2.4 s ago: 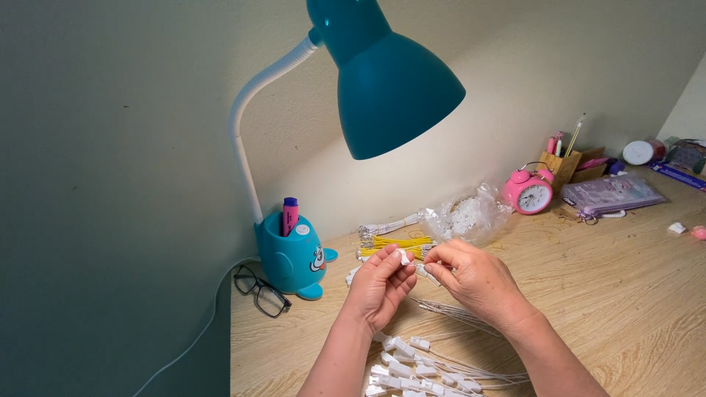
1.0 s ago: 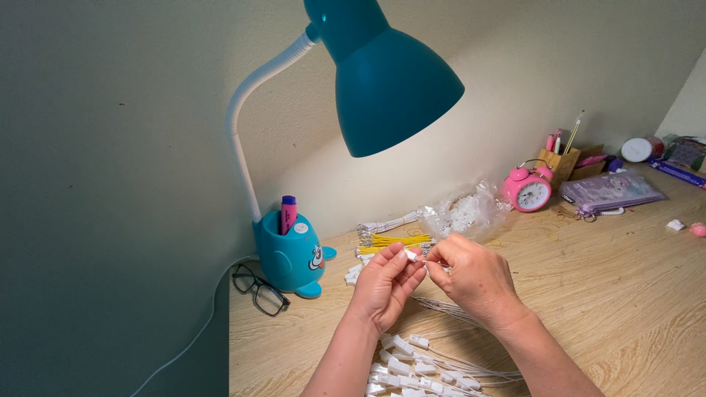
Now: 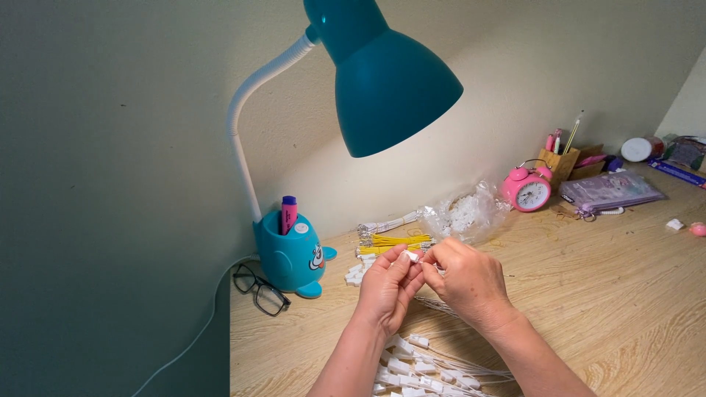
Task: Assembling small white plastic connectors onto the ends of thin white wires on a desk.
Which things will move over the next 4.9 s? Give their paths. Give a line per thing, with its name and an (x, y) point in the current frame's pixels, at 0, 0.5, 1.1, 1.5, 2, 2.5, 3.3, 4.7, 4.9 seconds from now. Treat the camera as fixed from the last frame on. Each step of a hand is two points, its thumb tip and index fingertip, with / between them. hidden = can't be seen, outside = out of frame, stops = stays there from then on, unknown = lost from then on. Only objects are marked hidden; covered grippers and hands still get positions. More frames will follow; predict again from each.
thin white wire: hidden hidden hidden hidden hidden hidden (438, 302) (427, 280) (427, 270)
left hand: (407, 255)/(404, 248) (408, 253)/(404, 245) (402, 255)/(400, 246) (407, 256)/(404, 248) (410, 257)/(407, 248) (407, 254)/(406, 242) (378, 263)/(377, 250) (383, 279)/(382, 280) (384, 281)/(382, 279)
right hand: (425, 264)/(431, 265) (428, 262)/(433, 267) (430, 263)/(437, 265) (427, 265)/(434, 267) (425, 263)/(435, 267) (430, 265)/(432, 272) (447, 301)/(454, 309) (437, 276)/(439, 284) (431, 267)/(434, 273)

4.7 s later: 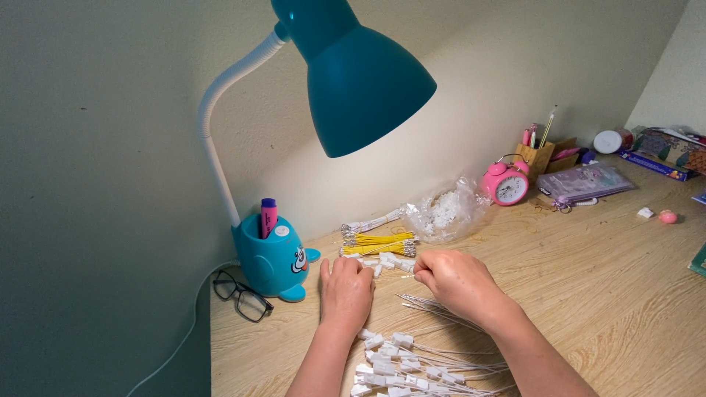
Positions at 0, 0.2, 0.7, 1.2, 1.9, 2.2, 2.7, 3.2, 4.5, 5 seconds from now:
thin white wire: (413, 277) (411, 267) (412, 251) (409, 257) (432, 259) (414, 258) (434, 257) (412, 260) (436, 264) (435, 263)
left hand: (369, 278)/(368, 279) (370, 279)/(368, 278) (385, 251)/(392, 245) (404, 254)/(405, 253) (397, 253)/(402, 250) (394, 259)/(396, 245) (390, 258)/(395, 246) (389, 260)/(397, 247) (392, 257)/(394, 246) (392, 253)/(393, 244)
right hand: (422, 273)/(425, 281) (415, 264)/(418, 270) (416, 253)/(424, 262) (416, 253)/(424, 267) (415, 257)/(422, 268) (418, 254)/(427, 266) (416, 258)/(425, 267) (417, 259)/(426, 268) (410, 262)/(417, 270) (412, 259)/(413, 264)

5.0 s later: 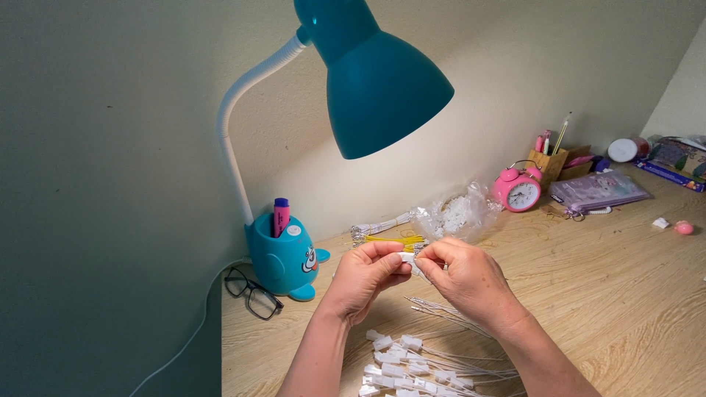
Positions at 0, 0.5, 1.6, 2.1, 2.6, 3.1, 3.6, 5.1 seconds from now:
small white plastic connector: (406, 257) (406, 258) (393, 278) (414, 337) (414, 343) hidden hidden hidden
thin white wire: (445, 267) (446, 267) (446, 305) (464, 356) (464, 361) hidden hidden hidden
thin white wire: hidden hidden hidden (433, 306) (429, 280) (417, 276) (417, 270) (418, 264)
left hand: (402, 256)/(403, 246) (401, 256)/(403, 246) (392, 274)/(397, 266) (412, 331)/(412, 328) (414, 332)/(409, 331) (403, 283)/(396, 271) (404, 274)/(404, 274) (403, 266)/(403, 268)
right hand: (421, 262)/(422, 267) (419, 258)/(425, 267) (449, 295)/(451, 298) (442, 308)/(449, 310) (442, 279)/(446, 288) (429, 274)/(434, 283) (424, 276)/(428, 278) (425, 270)/(428, 275)

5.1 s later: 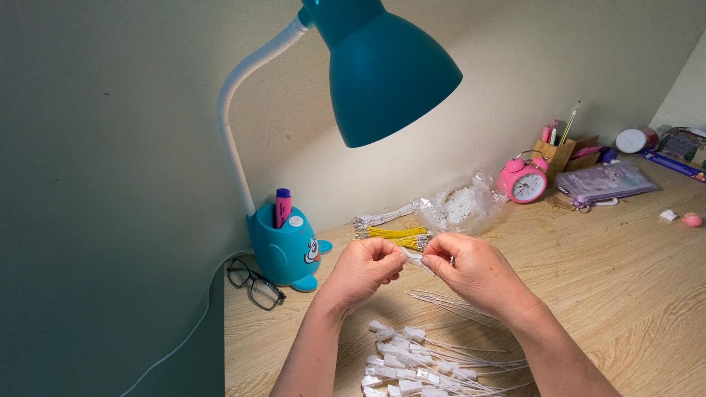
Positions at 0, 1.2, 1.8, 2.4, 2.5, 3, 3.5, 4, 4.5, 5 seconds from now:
thin white wire: (421, 256) (452, 257) (454, 260) (451, 261) stops
left hand: (406, 258)/(407, 260) (352, 254)/(362, 249) (391, 271)/(395, 274) (392, 267)/(392, 254) (395, 255)/(401, 240) (393, 244)/(396, 234) (390, 246)/(391, 236) (394, 243)/(390, 238) (398, 247)/(394, 239) (400, 249)/(399, 235)

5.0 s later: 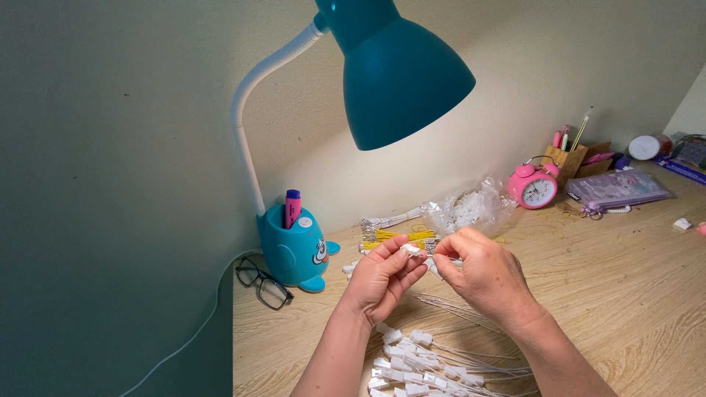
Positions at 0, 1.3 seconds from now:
thin white wire: (456, 261) (429, 264)

